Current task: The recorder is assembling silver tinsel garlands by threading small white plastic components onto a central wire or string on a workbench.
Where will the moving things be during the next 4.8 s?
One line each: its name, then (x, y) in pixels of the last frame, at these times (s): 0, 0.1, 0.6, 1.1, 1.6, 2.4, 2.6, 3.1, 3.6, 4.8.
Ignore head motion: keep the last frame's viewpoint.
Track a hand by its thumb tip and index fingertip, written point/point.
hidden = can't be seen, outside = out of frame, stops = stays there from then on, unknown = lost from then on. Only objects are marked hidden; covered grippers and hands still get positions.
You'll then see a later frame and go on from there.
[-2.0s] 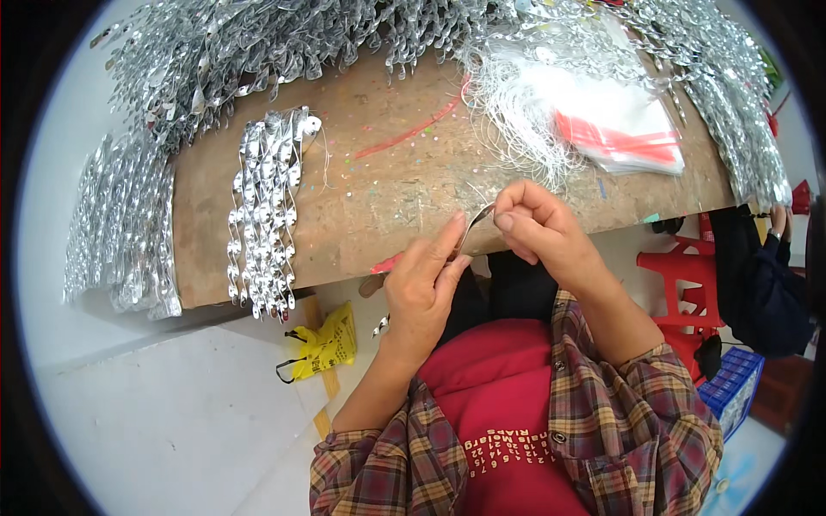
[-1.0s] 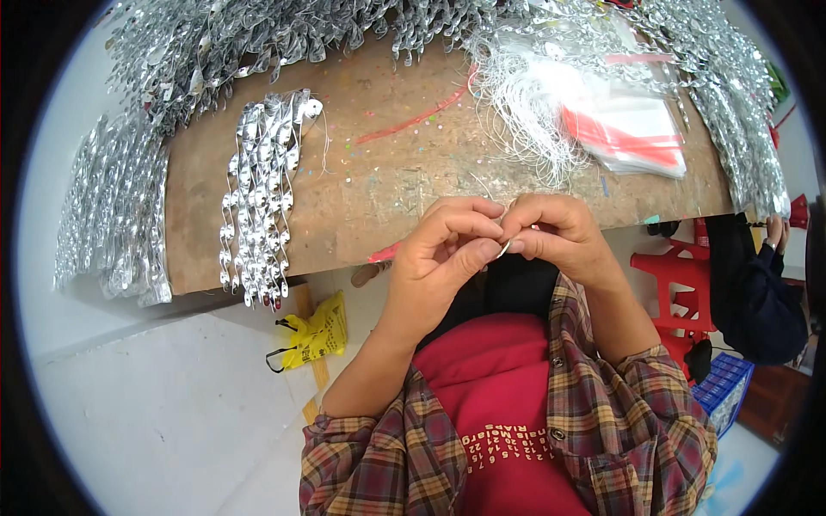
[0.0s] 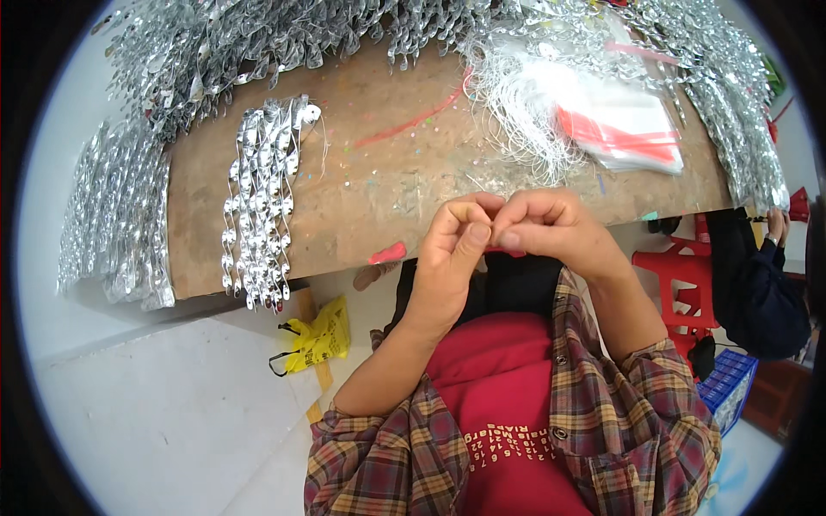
silver spiral strip: (496, 249) (518, 236) (470, 242) (458, 276) hidden hidden hidden hidden hidden hidden
thin white string: (492, 228) (509, 219) (510, 219) (498, 234) (496, 247) (492, 235) (485, 237) (488, 234) (481, 238) (486, 229)
left hand: (485, 229)/(487, 221) (511, 246)/(508, 224) (469, 256)/(468, 235) (455, 290)/(459, 267) (480, 296)/(489, 268) (481, 249)/(483, 241) (478, 244)/(481, 234) (472, 241)/(479, 234) (472, 245)/(469, 237) (464, 246)/(463, 235)
right hand: (506, 243)/(496, 244) (522, 212)/(515, 218) (550, 183)/(540, 189) (536, 190)/(528, 195) (515, 217)/(507, 222) (504, 236)/(501, 228) (503, 237)/(502, 234) (499, 243)/(498, 236) (499, 239)/(498, 231) (516, 215)/(514, 209)

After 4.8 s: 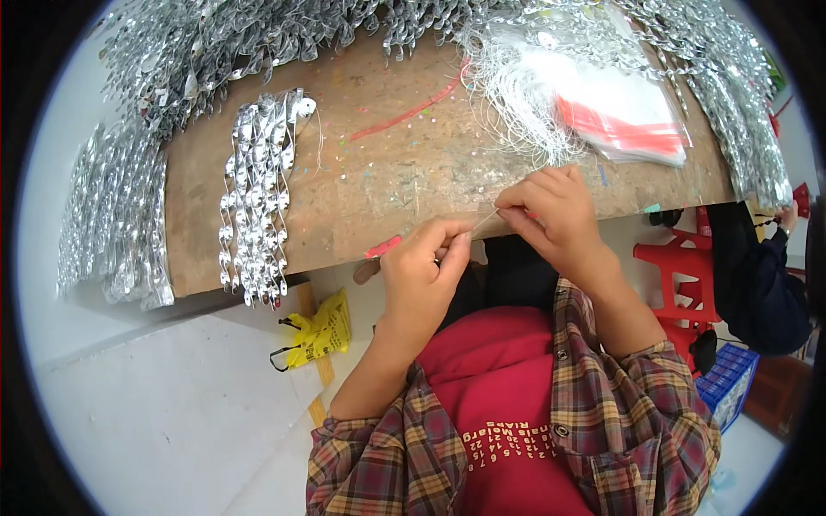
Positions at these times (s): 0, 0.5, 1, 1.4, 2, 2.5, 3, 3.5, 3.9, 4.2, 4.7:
thin white string: (484, 221) (481, 232) (478, 228) (479, 223) (492, 229) (478, 225) (483, 220) (490, 230) (485, 228) (500, 214) (498, 238)
left hand: (462, 238)/(461, 228) (470, 240)/(472, 231) (474, 233)/(481, 222) (469, 229)/(475, 220) (482, 239)/(489, 231) (470, 235)/(468, 227) (468, 222)/(475, 218) (468, 231)/(474, 227) (469, 225)/(474, 221) (479, 233)/(483, 224) (480, 251)/(489, 243)
right hand: (515, 206)/(513, 200) (499, 227)/(492, 221) (503, 228)/(499, 223) (500, 226)/(495, 220) (498, 222)/(500, 221) (493, 225)/(497, 214) (498, 218)/(496, 211) (493, 228)/(489, 216) (497, 225)/(497, 220) (522, 206)/(521, 201) (514, 191)/(510, 195)

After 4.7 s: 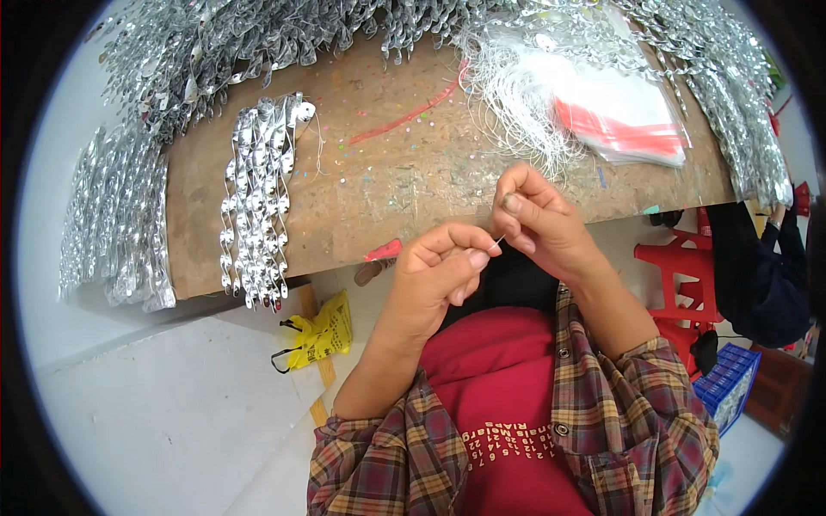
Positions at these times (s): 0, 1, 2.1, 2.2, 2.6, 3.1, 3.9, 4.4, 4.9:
silver spiral strip: hidden hidden (478, 152) (469, 167) (443, 161) (482, 111) (407, 216) (445, 206) (476, 208)
silver spiral strip: hidden hidden (451, 152) (443, 163) (416, 162) (385, 146) stops
thin white string: hidden hidden hidden hidden hidden hidden hidden (485, 173) (502, 201)
left hand: (478, 255)/(487, 246) (252, 220)/(241, 208) (423, 172)/(440, 164) (423, 162)/(443, 158) (420, 116)/(422, 116) (403, 144)/(387, 123) (408, 214)/(415, 189) (443, 232)/(444, 201) (471, 246)/(468, 204)
right hand: (513, 195)/(508, 199) (666, 133)/(657, 112) (494, 228)/(460, 218) (485, 257)/(453, 241) (476, 280)/(461, 274) (501, 247)/(515, 243) (505, 155)/(506, 156) (506, 166)/(510, 165) (520, 204)/(515, 186)

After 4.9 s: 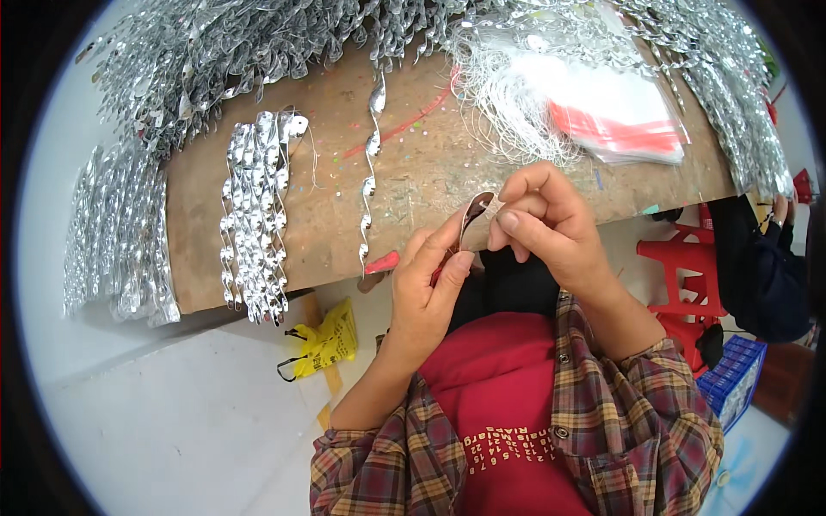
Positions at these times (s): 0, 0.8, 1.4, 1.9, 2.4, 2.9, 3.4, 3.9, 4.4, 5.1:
silver spiral strip: (470, 219) (470, 217) (485, 235) (473, 245) (466, 235) (410, 301) hidden hidden hidden hidden
thin white string: (494, 213) (491, 207) (486, 223) (479, 215) (496, 210) (457, 251) (473, 245) (480, 241) (475, 233) (470, 237)
left hand: (466, 257)/(461, 215) (466, 259)/(461, 212) (470, 226)/(477, 213) (462, 212)/(472, 214) (463, 251)/(471, 217) (419, 313)/(422, 284) (465, 283)/(471, 256) (470, 251)/(472, 242) (462, 241)/(469, 229) (459, 250)/(458, 239)
right hand: (512, 215)/(507, 196) (508, 211)/(500, 189) (504, 229)/(495, 217) (489, 216)/(485, 225) (522, 179)/(515, 183) (497, 195)/(490, 199) (488, 212)/(484, 215) (495, 239)/(486, 230) (491, 241)/(489, 234) (512, 222)/(501, 210)

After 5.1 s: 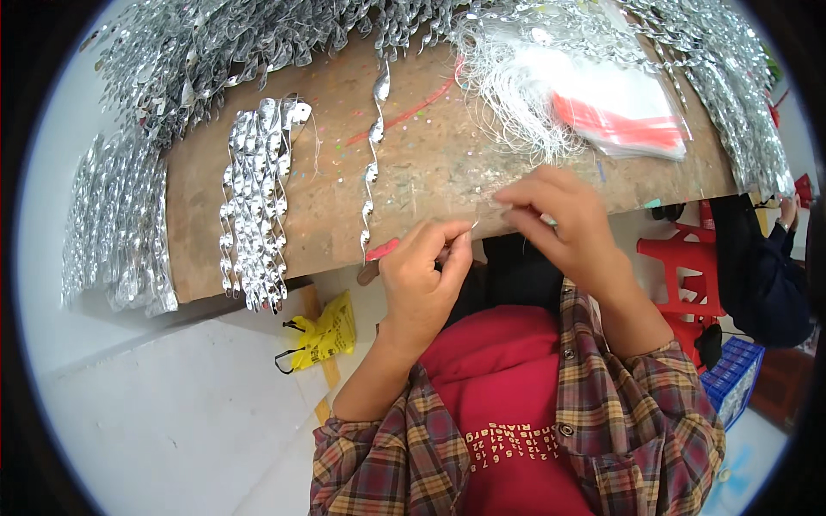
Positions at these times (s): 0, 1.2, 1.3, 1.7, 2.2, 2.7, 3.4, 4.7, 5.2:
silver spiral strip: (374, 151) (374, 151) (374, 151) (374, 151) (374, 151) (374, 151) (374, 151) (372, 143) (466, 237)
thin white string: (474, 224) (481, 225) (479, 229) (482, 225) (489, 232) (484, 226) (489, 237) hidden hidden
left hand: (462, 238)/(462, 226) (471, 233)/(474, 227) (474, 236)/(474, 231) (468, 229)/(474, 222) (470, 235)/(473, 229) (475, 230)/(477, 225) (464, 259)/(478, 248) (378, 153)/(360, 127) (443, 289)/(447, 256)
right hand: (515, 210)/(505, 198) (495, 223)/(493, 219) (494, 223)/(492, 216) (495, 227)/(493, 218) (497, 220)/(492, 213) (503, 221)/(500, 216) (500, 217)/(499, 216) (529, 164)/(521, 158) (512, 193)/(505, 177)

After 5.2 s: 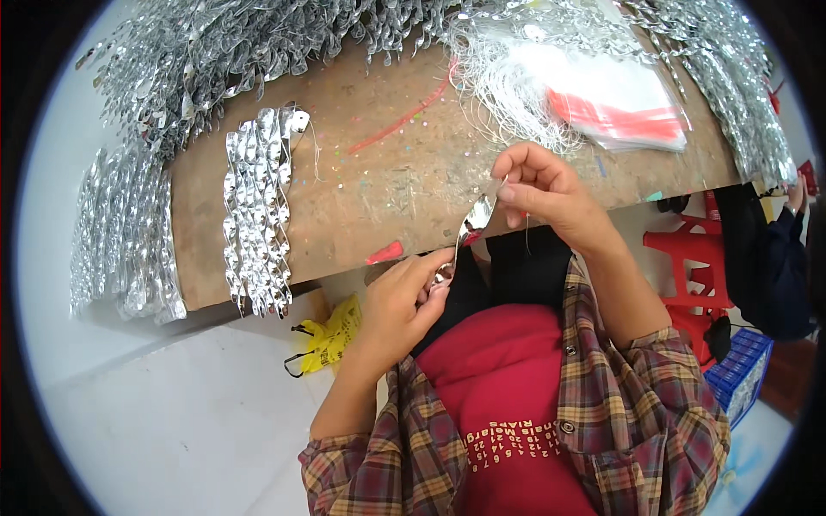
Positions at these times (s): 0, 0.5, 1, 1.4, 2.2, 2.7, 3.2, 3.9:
silver spiral strip: (462, 239) (443, 219) (475, 210) (470, 211) (475, 217) (479, 237) (492, 244) (463, 244)
thin white string: (525, 219) (525, 237) (505, 209) (499, 206) (500, 207) (489, 217) (508, 257) (501, 212)
left hand: (444, 290)/(447, 258) (452, 232)/(455, 206) (471, 246)/(471, 206) (462, 249)/(459, 206) (469, 251)/(465, 210) (470, 227)/(477, 216) (492, 204)/(485, 195) (465, 249)/(476, 219)
right hand: (508, 193)/(500, 177) (535, 227)/(529, 225) (519, 215)/(517, 216) (512, 217)/(515, 219) (508, 217)/(513, 219) (508, 222)/(505, 217) (501, 214)/(493, 223) (537, 173)/(530, 180)

